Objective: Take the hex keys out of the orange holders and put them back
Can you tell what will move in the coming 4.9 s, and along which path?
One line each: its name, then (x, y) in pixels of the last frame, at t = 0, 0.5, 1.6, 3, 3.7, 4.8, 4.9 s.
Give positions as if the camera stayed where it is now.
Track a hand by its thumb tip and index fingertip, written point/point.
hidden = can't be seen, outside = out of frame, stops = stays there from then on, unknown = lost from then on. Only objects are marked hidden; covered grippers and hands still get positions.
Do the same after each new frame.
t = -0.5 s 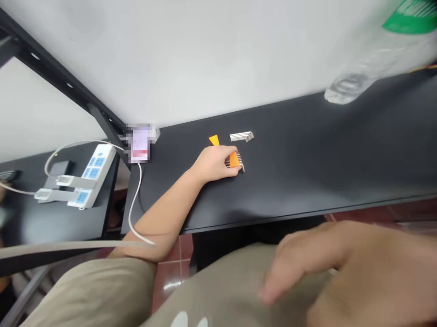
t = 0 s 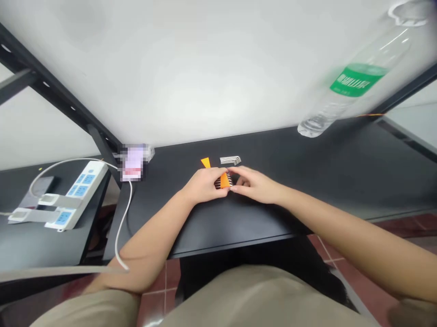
set of steel hex keys: (225, 182) (226, 179) (231, 179) (244, 179) (241, 178) (234, 182) (234, 182)
left hand: (228, 189)/(230, 178) (228, 186)/(230, 170) (231, 188)/(231, 179) (224, 186)/(214, 184) (224, 186)/(214, 183) (223, 183)/(226, 168) (226, 184)/(230, 170)
right hand: (235, 189)/(228, 170) (228, 183)/(228, 174) (231, 169)/(235, 181) (250, 169)/(254, 170) (251, 178)/(241, 168) (239, 182)/(235, 176) (232, 175)/(229, 175)

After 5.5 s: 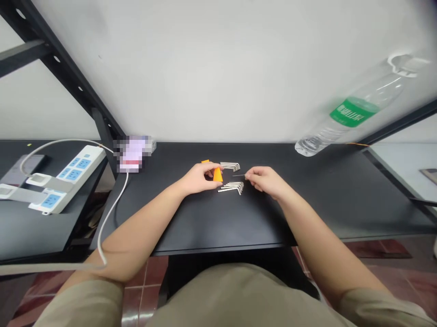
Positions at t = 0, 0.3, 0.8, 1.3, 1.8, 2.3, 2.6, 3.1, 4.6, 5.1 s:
right hand: (246, 176)/(247, 180) (246, 179)/(247, 179) (239, 189)/(235, 185) (238, 194)/(236, 195) (247, 187)/(240, 186) (242, 186)/(238, 186) (233, 184)/(232, 182) (242, 188)/(241, 190) unknown

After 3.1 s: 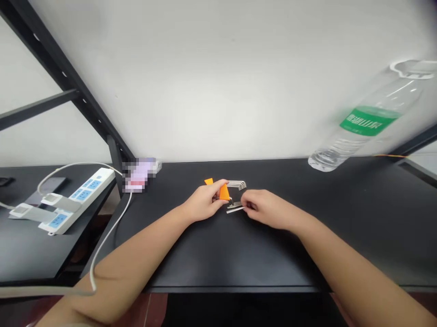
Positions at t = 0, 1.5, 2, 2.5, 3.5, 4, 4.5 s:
set of steel hex keys: (235, 207) (243, 205) (243, 205) (240, 201) (235, 194) (237, 196) (234, 194)

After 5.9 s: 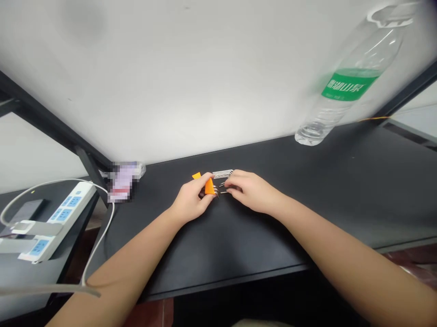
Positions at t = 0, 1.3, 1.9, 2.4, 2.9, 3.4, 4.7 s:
orange hex key holder: (209, 187) (214, 195) (213, 194) (214, 192) (213, 193) (219, 199) (213, 189)
set of steel hex keys: (213, 191) (216, 198) (216, 196) (216, 195) (216, 197) (220, 204) (214, 193)
left hand: (213, 195)/(215, 178) (217, 202)/(220, 186) (217, 199)/(221, 187) (216, 201)/(217, 183) (218, 202)/(217, 184) (221, 207)/(223, 193) (215, 198)/(215, 179)
right hand: (233, 191)/(229, 193) (235, 186)/(230, 185) (240, 188)/(238, 190) (235, 190)/(233, 194) (234, 190)/(230, 195) (223, 198)/(228, 194) (240, 189)/(240, 192)

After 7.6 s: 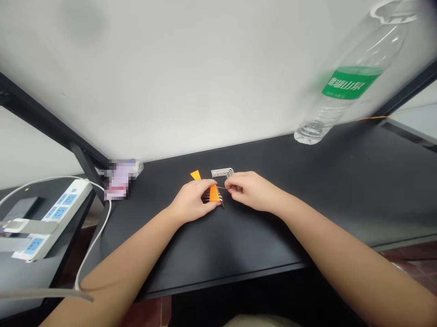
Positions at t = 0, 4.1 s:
orange hex key holder: (214, 193) (227, 201)
set of steel hex keys: (216, 196) (222, 203)
right hand: (235, 191)/(234, 196) (227, 206)/(222, 196)

